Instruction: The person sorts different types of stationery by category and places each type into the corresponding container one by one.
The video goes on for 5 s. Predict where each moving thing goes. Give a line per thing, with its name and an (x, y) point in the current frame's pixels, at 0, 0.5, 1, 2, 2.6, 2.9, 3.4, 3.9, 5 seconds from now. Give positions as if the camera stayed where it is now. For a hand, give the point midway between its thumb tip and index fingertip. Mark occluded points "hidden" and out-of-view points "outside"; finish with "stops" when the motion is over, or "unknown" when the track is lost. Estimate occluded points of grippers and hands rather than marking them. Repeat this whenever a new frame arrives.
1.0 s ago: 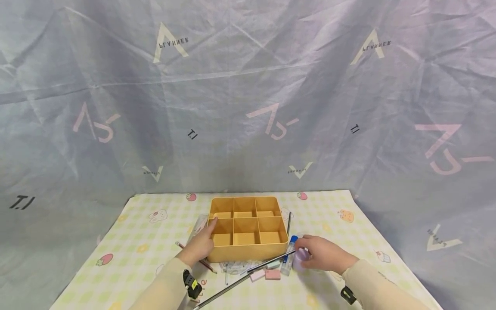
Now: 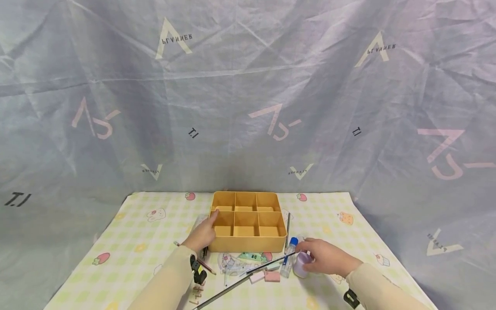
small purple bottle: (301, 263) (305, 249) (289, 219) (267, 225) stops
clear correction tape dispenser: (309, 252) (309, 252) (309, 252) (309, 252) (309, 252) (309, 252) (309, 252) (306, 246) (308, 220)
right hand: (299, 261) (302, 245) (288, 216) (266, 228) (268, 214) (294, 210) (306, 238) (304, 246) (309, 221)

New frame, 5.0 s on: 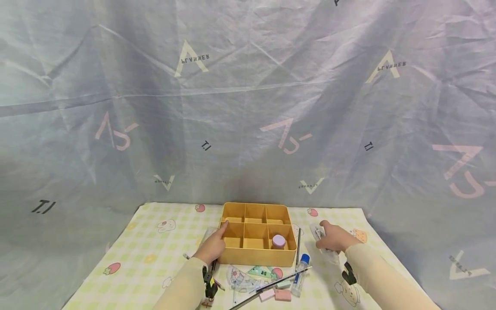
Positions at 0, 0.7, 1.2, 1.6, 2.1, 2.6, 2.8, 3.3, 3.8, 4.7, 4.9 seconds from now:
clear correction tape dispenser: (319, 234) (299, 215) (289, 213) (281, 215) (277, 216) (277, 216) (277, 214) (277, 212) (281, 212) stops
right hand: (320, 236) (302, 219) (291, 218) (284, 218) (281, 218) (277, 220) (277, 219) (278, 217) (283, 204) (305, 241) (303, 245)

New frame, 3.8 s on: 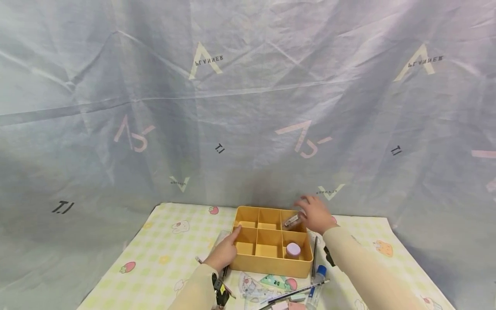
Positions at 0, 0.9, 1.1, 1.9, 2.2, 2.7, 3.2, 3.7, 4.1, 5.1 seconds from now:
black pencil: (315, 257) (315, 257) (314, 262) (320, 255) (324, 242) (325, 217) (297, 206) (268, 216) (245, 232) (235, 245)
right hand: (298, 210) (322, 251) (320, 255) (323, 250) (327, 235) (328, 211) (300, 201) (271, 211) (251, 227) (242, 243)

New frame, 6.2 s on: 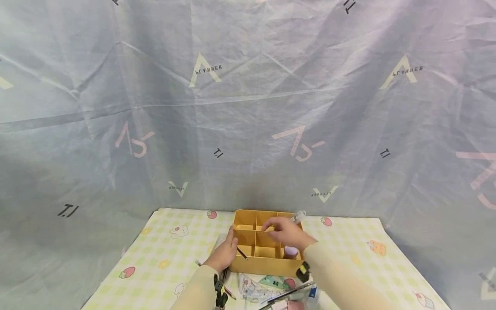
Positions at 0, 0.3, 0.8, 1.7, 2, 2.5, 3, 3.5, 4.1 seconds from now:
clear glue bottle with blue cap: (312, 294) (312, 294) (316, 289) (327, 280) (333, 267) (326, 227) (296, 201) (259, 200) (248, 217)
right hand: (266, 234) (302, 234) (323, 275) (344, 271) (345, 256) (333, 217) (299, 191) (260, 191) (248, 210)

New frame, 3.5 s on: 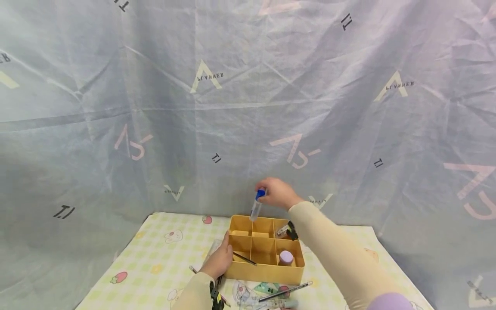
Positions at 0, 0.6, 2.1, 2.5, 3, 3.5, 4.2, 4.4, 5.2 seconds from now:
clear glue bottle with blue cap: (257, 205) (245, 222) (243, 225) stops
black pencil: (284, 292) (284, 292) (284, 292) (284, 292) (284, 292) (265, 289) (281, 269) (269, 251) (252, 248)
right hand: (257, 196) (244, 215) (247, 218) (264, 234) (272, 294) (265, 300) (266, 261) (272, 239) (261, 243)

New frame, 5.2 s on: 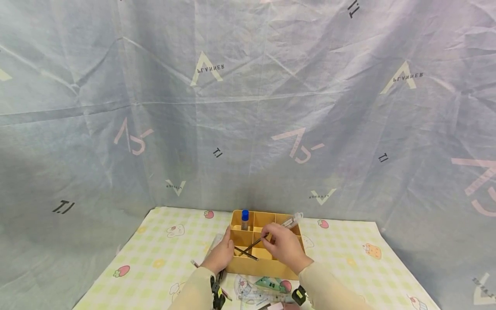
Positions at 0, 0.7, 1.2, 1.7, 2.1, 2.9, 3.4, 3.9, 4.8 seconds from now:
black pencil: (253, 245) (249, 250) stops
small pale green eraser: (289, 298) (289, 298) (289, 298) (289, 298) (289, 298) (289, 299) (286, 278) (278, 236) hidden
right hand: (262, 239) (253, 254) (251, 258) (253, 254) (276, 251) (290, 301) (287, 278) (279, 237) (273, 225)

